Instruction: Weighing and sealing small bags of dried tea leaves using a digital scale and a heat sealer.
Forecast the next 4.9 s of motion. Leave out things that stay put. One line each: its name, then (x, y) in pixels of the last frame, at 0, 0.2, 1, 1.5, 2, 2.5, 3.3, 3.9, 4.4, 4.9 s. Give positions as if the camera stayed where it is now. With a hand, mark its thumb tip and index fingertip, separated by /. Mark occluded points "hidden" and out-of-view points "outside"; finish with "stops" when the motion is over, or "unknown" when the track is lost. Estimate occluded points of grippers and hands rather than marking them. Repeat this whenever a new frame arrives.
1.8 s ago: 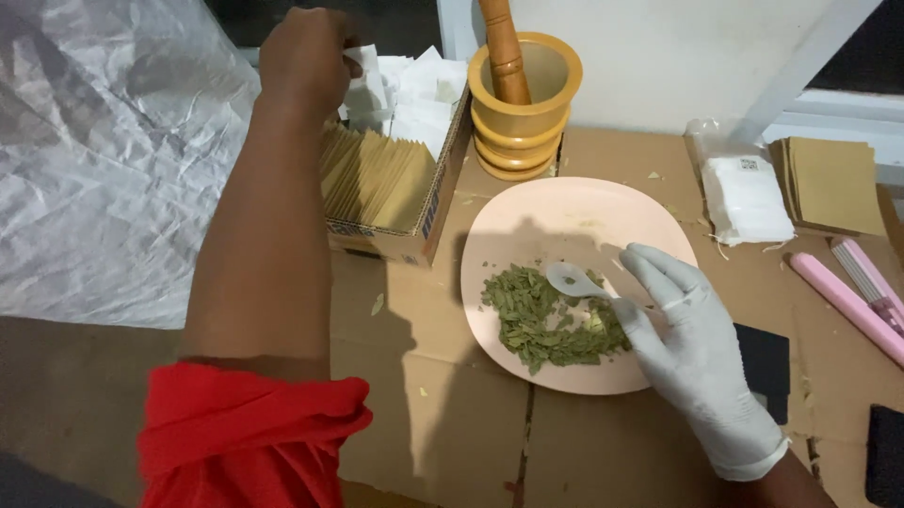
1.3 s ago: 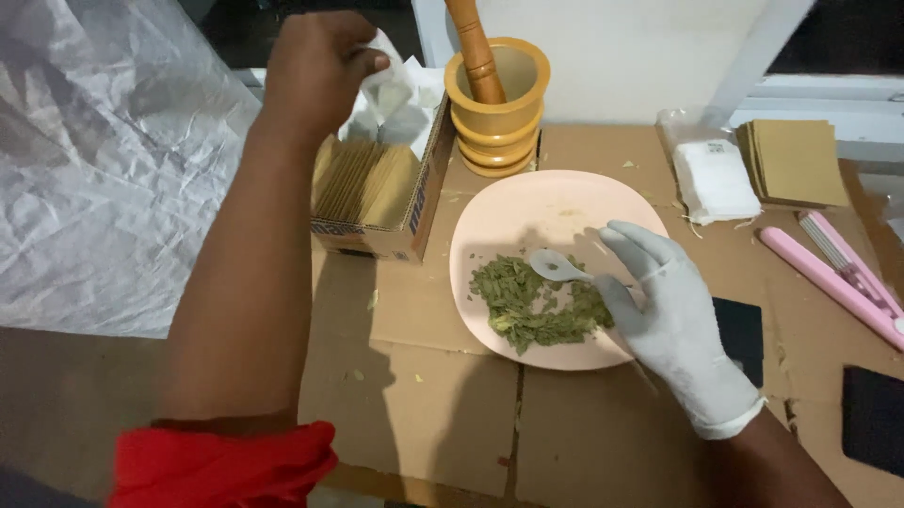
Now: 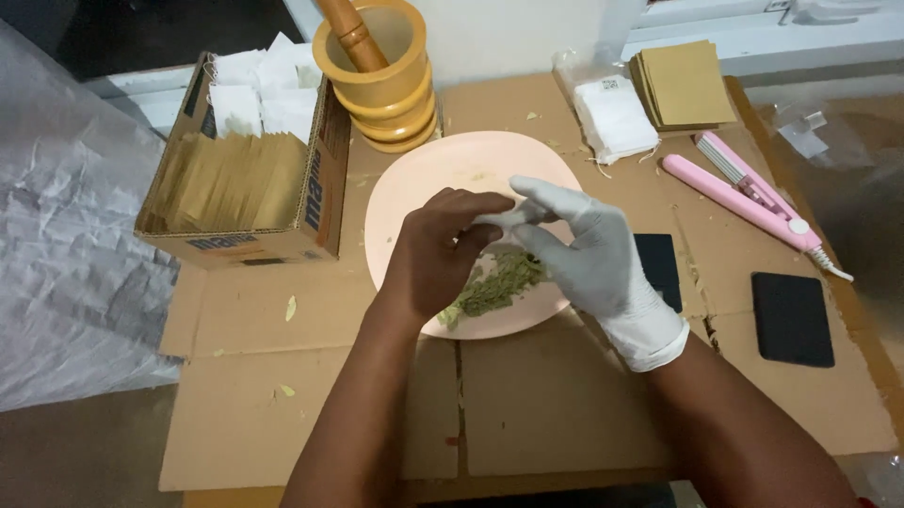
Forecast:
white drawstring tea bag: (506, 223) (500, 221) (494, 218) (495, 218) (497, 221) (494, 224) (492, 231) (498, 226) (479, 216) (466, 220)
left hand: (500, 222)/(510, 199) (497, 220)/(493, 182) (477, 206)/(481, 180) (479, 208)/(484, 178) (484, 211)/(484, 180) (485, 205)/(481, 181) (480, 203)/(476, 182) (484, 207)/(484, 184) (483, 210)/(483, 189) (485, 212)/(483, 195)
right hand: (512, 231)/(512, 185) (522, 219)/(527, 183) (532, 218)/(543, 165) (518, 233)/(536, 163) (523, 216)/(539, 169) (529, 220)/(542, 158) (532, 215)/(540, 159) (517, 228)/(513, 186) (528, 221)/(531, 168) (521, 222)/(528, 172)

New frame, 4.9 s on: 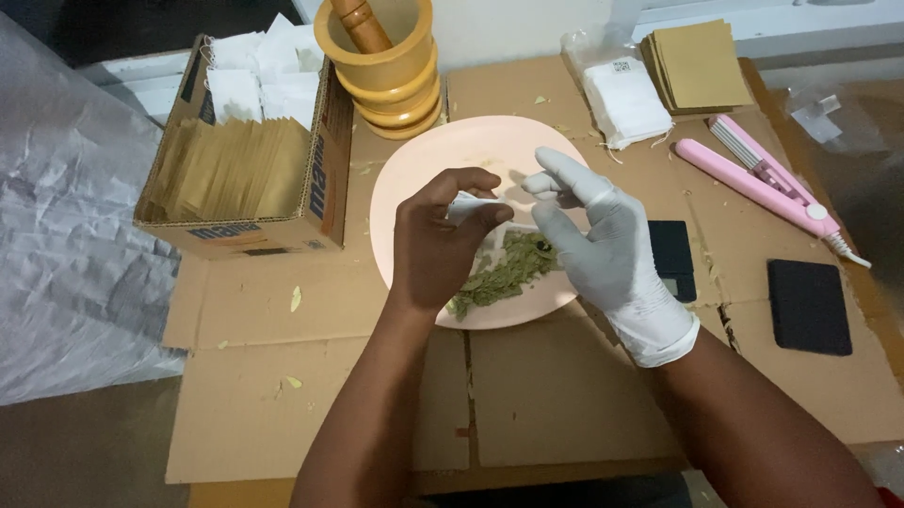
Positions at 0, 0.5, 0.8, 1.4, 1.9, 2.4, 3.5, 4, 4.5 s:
white drawstring tea bag: (476, 206) (476, 199) (500, 203) (497, 198) (507, 213) (505, 205) (506, 206) (516, 206) (522, 211)
right hand: (532, 208)/(540, 156) (535, 207)/(540, 153) (533, 206)/(540, 155) (534, 207)/(540, 153) (539, 210)/(557, 158) (533, 212)/(562, 137) (536, 204)/(547, 150) (535, 201)/(539, 160) (537, 200)/(545, 161)

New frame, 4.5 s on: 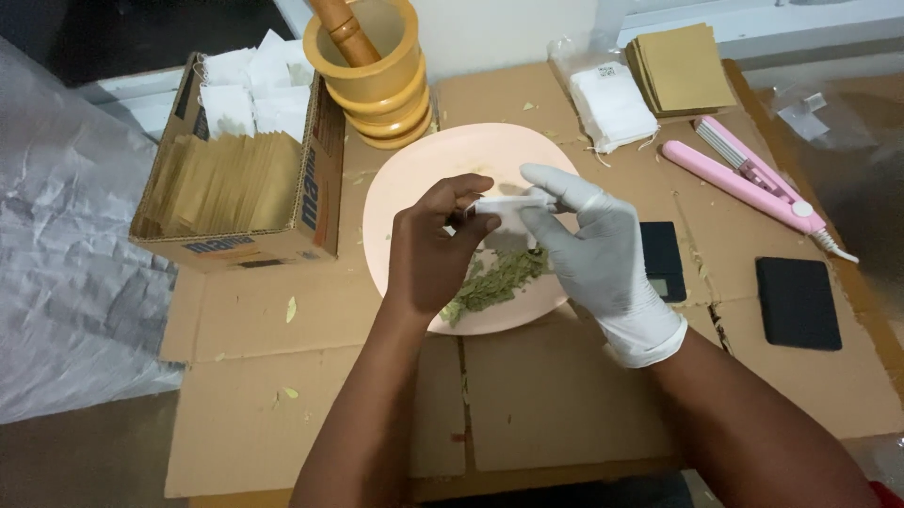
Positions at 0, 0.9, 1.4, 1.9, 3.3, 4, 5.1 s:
white drawstring tea bag: (510, 217) (510, 213) (505, 208) (509, 204) (528, 218) stops
left hand: (492, 219)/(486, 183) (509, 233)/(508, 195) (489, 220)/(496, 198) (492, 223)/(497, 221) (509, 228)/(515, 229) (508, 226)/(515, 224) (506, 223)/(511, 218)
right hand: (524, 206)/(530, 167) (528, 202)/(536, 165) (556, 181)/(563, 135) (658, 199)/(654, 163) (707, 296)/(719, 263) stops

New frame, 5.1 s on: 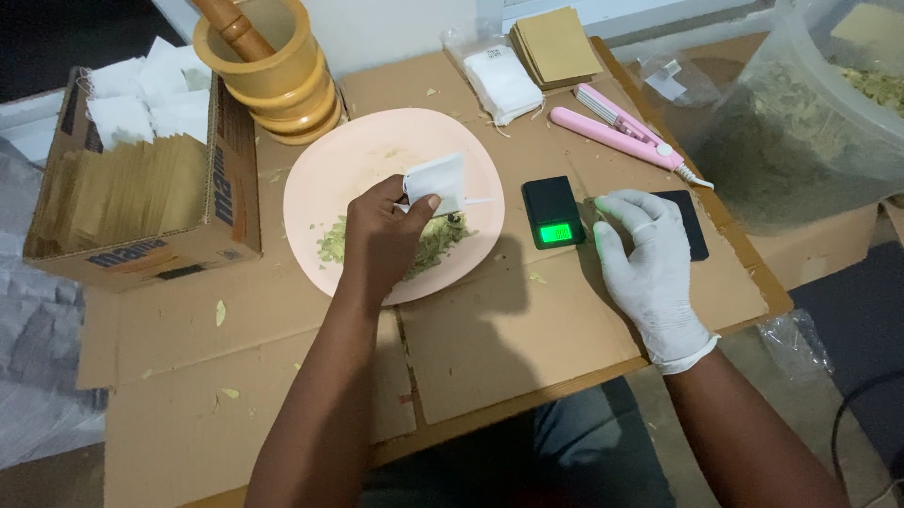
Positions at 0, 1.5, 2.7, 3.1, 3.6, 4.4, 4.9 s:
white drawstring tea bag: (436, 185) (503, 195) (548, 184) stops
left hand: (422, 193)/(426, 189) (474, 220)/(473, 207) (448, 200)/(452, 191) (434, 193)/(433, 184) stops
right hand: (601, 224)/(602, 200) (530, 176)/(512, 158) (560, 165)/(559, 127) (568, 147)/(566, 120) stops

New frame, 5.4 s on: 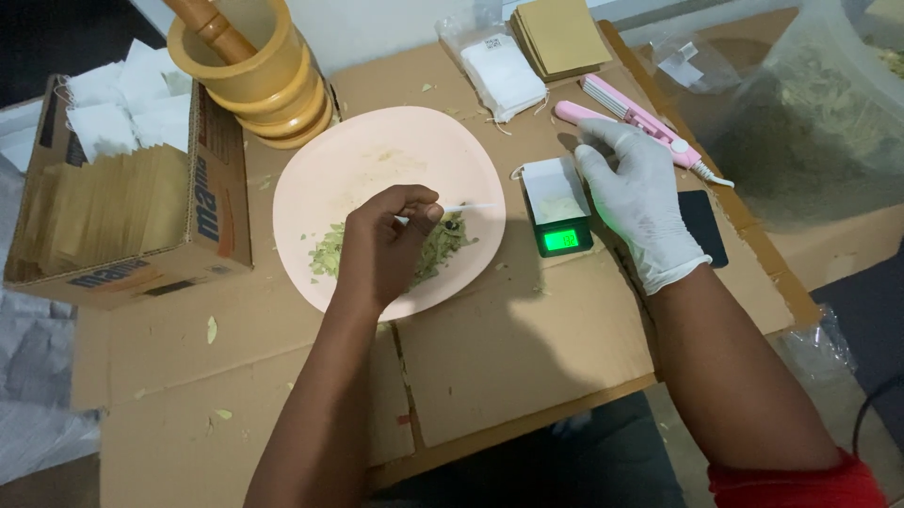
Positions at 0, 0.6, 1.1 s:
right hand: (578, 148)/(576, 120) (564, 159)/(566, 134) (564, 150)/(561, 109)

